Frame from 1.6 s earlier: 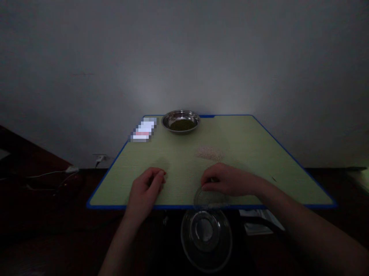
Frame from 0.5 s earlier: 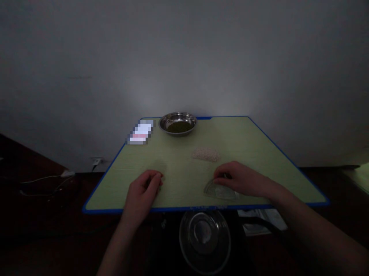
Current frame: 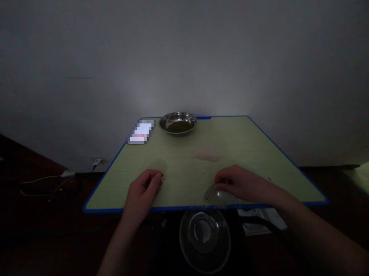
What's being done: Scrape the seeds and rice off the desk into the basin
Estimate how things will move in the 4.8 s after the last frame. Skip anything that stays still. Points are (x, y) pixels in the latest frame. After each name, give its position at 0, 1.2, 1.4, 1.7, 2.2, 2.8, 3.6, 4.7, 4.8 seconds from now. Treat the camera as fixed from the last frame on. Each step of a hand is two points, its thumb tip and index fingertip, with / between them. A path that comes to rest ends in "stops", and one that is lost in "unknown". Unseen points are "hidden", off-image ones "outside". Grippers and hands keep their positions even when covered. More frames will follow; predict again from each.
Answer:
clear plastic protractor: (221, 196) (205, 196) (205, 197) (207, 198) (210, 196) (234, 150) (215, 174) (207, 185) (211, 180)
pile of white rice: (205, 155) (205, 155) (205, 155) (205, 155) (205, 155) (205, 155) (204, 179) (205, 196) (205, 198)
right hand: (216, 187)/(218, 192) (197, 188)/(197, 192) (198, 189)/(197, 192) (200, 189)/(199, 193) (205, 187)/(205, 191) (234, 144)/(236, 149) (214, 166)/(214, 170) (202, 178)/(203, 181) (206, 175)/(208, 179)

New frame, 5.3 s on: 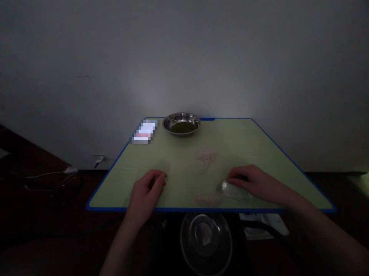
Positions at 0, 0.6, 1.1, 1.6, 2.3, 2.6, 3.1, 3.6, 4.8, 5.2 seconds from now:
clear plastic protractor: (234, 191) (215, 190) (214, 194) (216, 195) (217, 201) (218, 199) (207, 172) (201, 186) (210, 201) (218, 186)
pile of white rice: (208, 200) (209, 200) (208, 204) (209, 205) (207, 208) (206, 156) stops
right hand: (229, 180)/(230, 186) (210, 182)/(213, 188) (209, 185)/(211, 191) (210, 188)/(214, 193) (211, 193)/(214, 199) (214, 191)/(216, 195) (205, 166)/(207, 170) (194, 180)/(194, 182) (202, 195)/(203, 197) (212, 179)/(215, 185)

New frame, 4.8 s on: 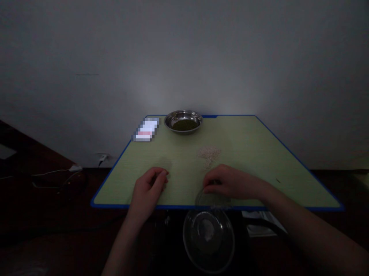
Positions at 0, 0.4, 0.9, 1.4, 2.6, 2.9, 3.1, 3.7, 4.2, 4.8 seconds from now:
clear plastic protractor: (212, 199) (220, 183) (232, 195) (231, 197) (233, 197) (235, 197) (232, 202) (245, 180) (246, 173) (233, 161)
right hand: (204, 192)/(205, 195) (214, 177)/(218, 182) (230, 185)/(235, 194) (227, 187)/(231, 197) (231, 189)/(233, 198) (229, 186)/(229, 194) (225, 189)/(226, 197) (250, 173)/(248, 182) (255, 173)/(250, 175) (240, 157)/(234, 156)

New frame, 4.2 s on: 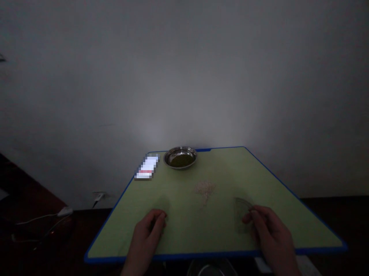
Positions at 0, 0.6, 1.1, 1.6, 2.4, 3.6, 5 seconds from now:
clear plastic protractor: (244, 210) (232, 196) (210, 191) (208, 199) (209, 224) (216, 237) (219, 243)
pile of white rice: (204, 189) (204, 189) (205, 196) (204, 209) (206, 235) (205, 192) (205, 192)
right hand: (251, 211)/(249, 212) (237, 192)/(232, 190) (211, 186)/(208, 188) (207, 195)/(204, 196) (204, 215)/(200, 217) (213, 227)/(211, 232) (217, 236)/(217, 242)

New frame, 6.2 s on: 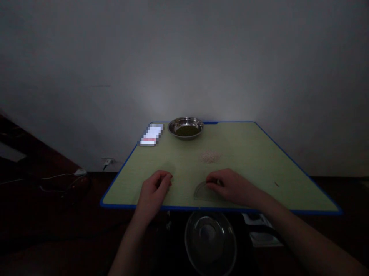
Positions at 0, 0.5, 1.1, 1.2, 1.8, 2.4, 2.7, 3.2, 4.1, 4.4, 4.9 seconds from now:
clear plastic protractor: (209, 192) (213, 197) (214, 182) (220, 158) (220, 153) (217, 172) (216, 174) (225, 177) (214, 164) (216, 160) (233, 169)
pile of white rice: (210, 158) (210, 158) (210, 158) (210, 158) (210, 157) (211, 178) (211, 182) (209, 182) (210, 163) (210, 162) (208, 160)
left hand: (171, 175)/(172, 180) (171, 175)/(172, 181) (171, 175)/(172, 181) (171, 175)/(172, 181) (167, 174)/(168, 172) (171, 176)/(171, 173) stops
right hand: (209, 186)/(207, 188) (211, 190)/(211, 195) (217, 175)/(214, 178) (224, 155)/(221, 158) (222, 150)/(220, 152) (219, 167)/(217, 169) (218, 170)/(215, 173) (227, 171)/(225, 175) (214, 160)/(212, 162) (218, 154)/(217, 158) (230, 165)/(231, 168)

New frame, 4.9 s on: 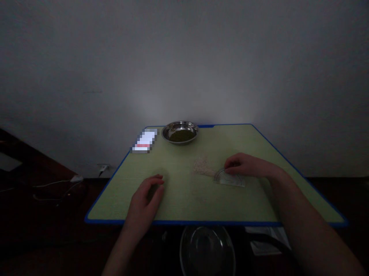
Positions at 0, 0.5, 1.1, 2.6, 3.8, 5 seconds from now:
clear plastic protractor: (229, 177) (215, 187) (211, 188) (219, 194) (209, 210) (219, 206)
right hand: (226, 172)/(227, 175) (215, 182)/(216, 185) (211, 183)/(212, 187) (216, 188)/(217, 193) (205, 202)/(204, 206) (217, 199)/(219, 205)

